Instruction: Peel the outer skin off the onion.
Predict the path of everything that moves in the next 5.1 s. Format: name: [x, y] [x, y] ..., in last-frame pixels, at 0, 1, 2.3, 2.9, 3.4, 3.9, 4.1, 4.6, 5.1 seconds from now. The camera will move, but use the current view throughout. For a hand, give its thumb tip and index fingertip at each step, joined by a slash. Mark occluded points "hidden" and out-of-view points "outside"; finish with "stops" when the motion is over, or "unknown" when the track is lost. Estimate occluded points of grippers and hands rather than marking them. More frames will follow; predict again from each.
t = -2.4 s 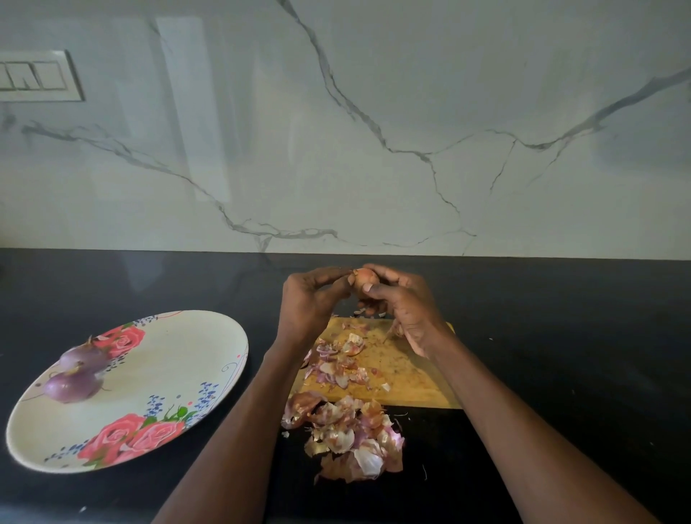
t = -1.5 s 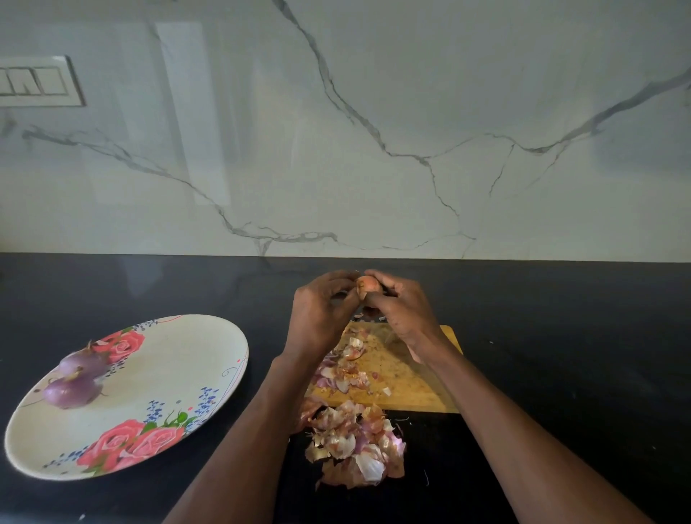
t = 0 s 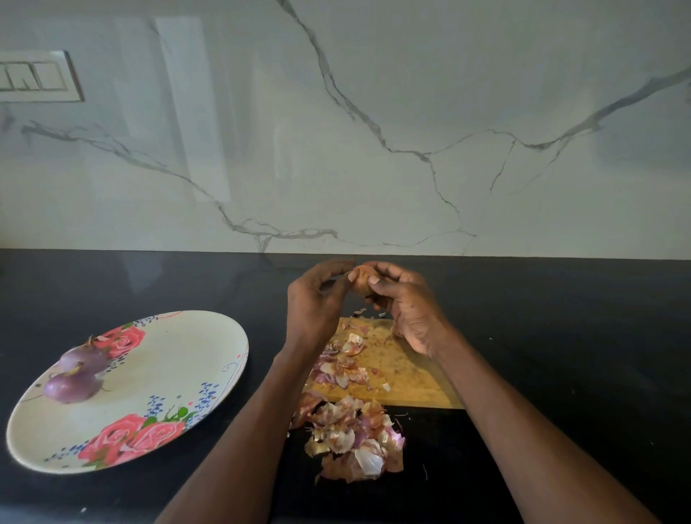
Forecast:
left hand: [349, 273]/[353, 266] [336, 270]/[345, 271] [359, 287]/[358, 265] [355, 279]/[358, 265] [356, 281]/[357, 271] [346, 278]/[350, 279] [338, 278]/[335, 256] [359, 284]/[358, 266] [348, 281]/[348, 265]

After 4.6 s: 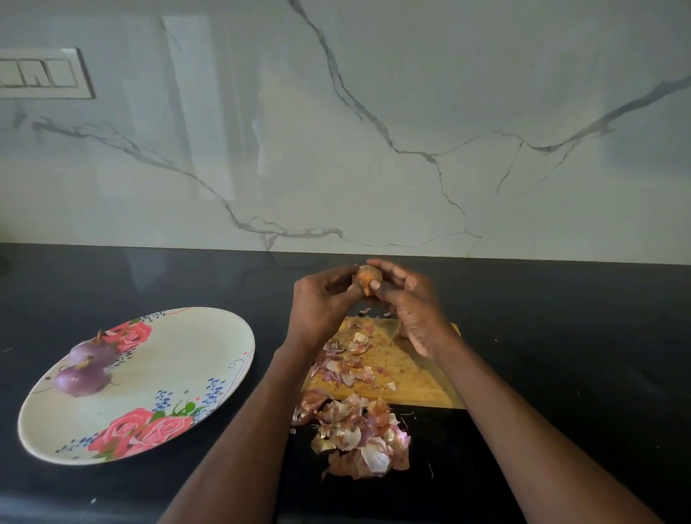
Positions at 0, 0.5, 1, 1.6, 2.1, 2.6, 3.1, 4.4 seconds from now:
left hand: [366, 283]/[366, 265] [355, 280]/[356, 264] [359, 282]/[357, 272] [351, 277]/[354, 272] [338, 272]/[342, 267] [330, 279]/[341, 269] [358, 281]/[363, 267] [349, 281]/[354, 274]
right hand: [367, 287]/[365, 263] [371, 281]/[372, 259] [373, 284]/[372, 263] [374, 284]/[373, 269] [380, 275]/[371, 262] [376, 278]/[379, 263] [363, 289]/[370, 260] [367, 287]/[369, 264]

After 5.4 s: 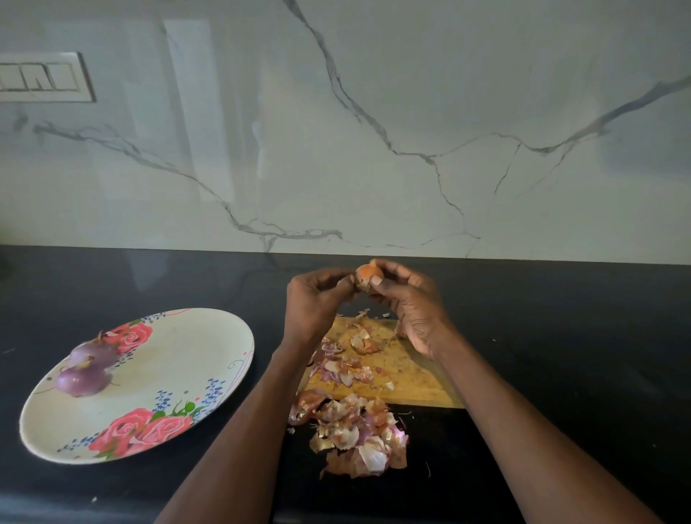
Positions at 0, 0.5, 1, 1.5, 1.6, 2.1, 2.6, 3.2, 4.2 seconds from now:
left hand: [350, 281]/[357, 273] [357, 283]/[361, 279] [356, 281]/[358, 277] [347, 277]/[354, 276] [350, 277]/[356, 278] [339, 272]/[346, 272] [339, 266]/[338, 284] [360, 285]/[365, 283] [354, 274]/[357, 273]
right hand: [368, 284]/[370, 265] [368, 285]/[369, 263] [361, 286]/[366, 267] [370, 285]/[367, 266] [364, 283]/[369, 268] [364, 292]/[368, 271] [367, 294]/[372, 267] [359, 295]/[366, 264] [376, 290]/[370, 261]

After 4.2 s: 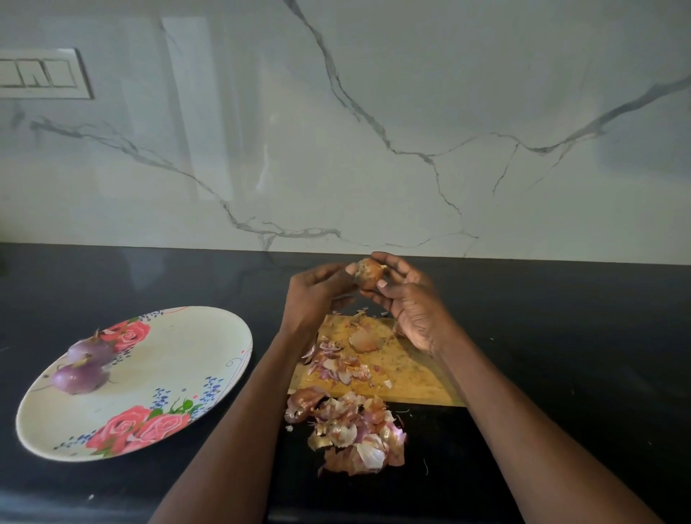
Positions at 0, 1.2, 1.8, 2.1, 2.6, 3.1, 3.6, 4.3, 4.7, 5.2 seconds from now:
small brown-skinned onion: [369, 272] [368, 277] [368, 278] [365, 281] [370, 279] [368, 276] [363, 280] [365, 282] [355, 272] [359, 273]
left hand: [352, 272]/[355, 271] [352, 281]/[354, 269] [354, 283]/[355, 270] [348, 284]/[356, 278] [359, 286]/[361, 286] [353, 281]/[358, 270] [364, 285]/[364, 273] [362, 285]/[368, 275] [351, 278]/[350, 267] [370, 281]/[353, 266]
right hand: [373, 289]/[368, 259] [367, 292]/[368, 268] [371, 293]/[362, 266] [366, 296]/[359, 266] [361, 288]/[365, 261] [367, 289]/[368, 266] [359, 282]/[362, 271] [373, 280]/[368, 273] [369, 276]/[368, 269] [377, 278]/[372, 283]

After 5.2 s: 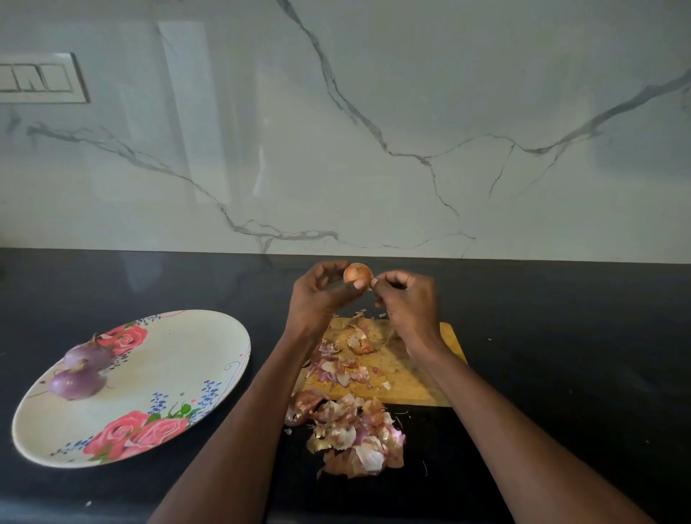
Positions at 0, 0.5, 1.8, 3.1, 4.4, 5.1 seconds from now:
left hand: [368, 283]/[351, 268] [347, 282]/[348, 275] [355, 282]/[348, 271] [349, 277]/[359, 278] [348, 275]/[356, 278] [355, 285]/[355, 284]
right hand: [375, 280]/[370, 285] [378, 282]/[372, 273] [370, 281]/[364, 285] [369, 283]/[374, 292] [370, 281]/[370, 293] [352, 288]/[356, 281]

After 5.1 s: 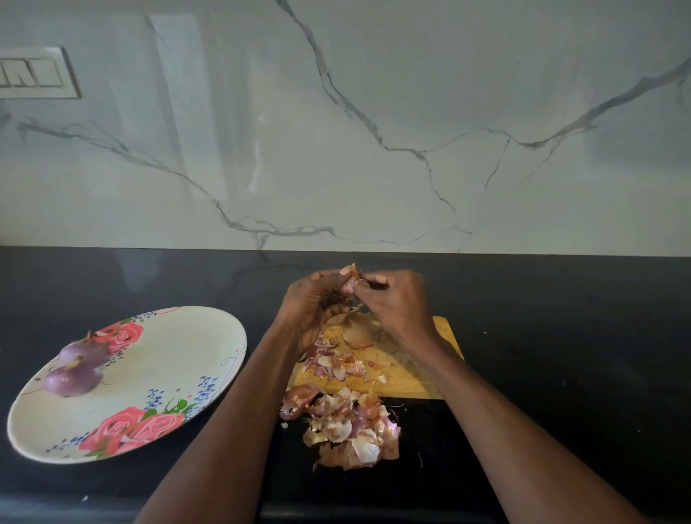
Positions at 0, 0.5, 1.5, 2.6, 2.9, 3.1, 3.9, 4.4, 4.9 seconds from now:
right hand: [347, 283]/[351, 275] [370, 280]/[362, 272] [355, 283]/[362, 302] [362, 283]/[361, 287] [363, 284]/[366, 288] [365, 284]/[367, 287] [355, 281]/[354, 284] [359, 284]/[359, 290] [373, 280]/[368, 285]

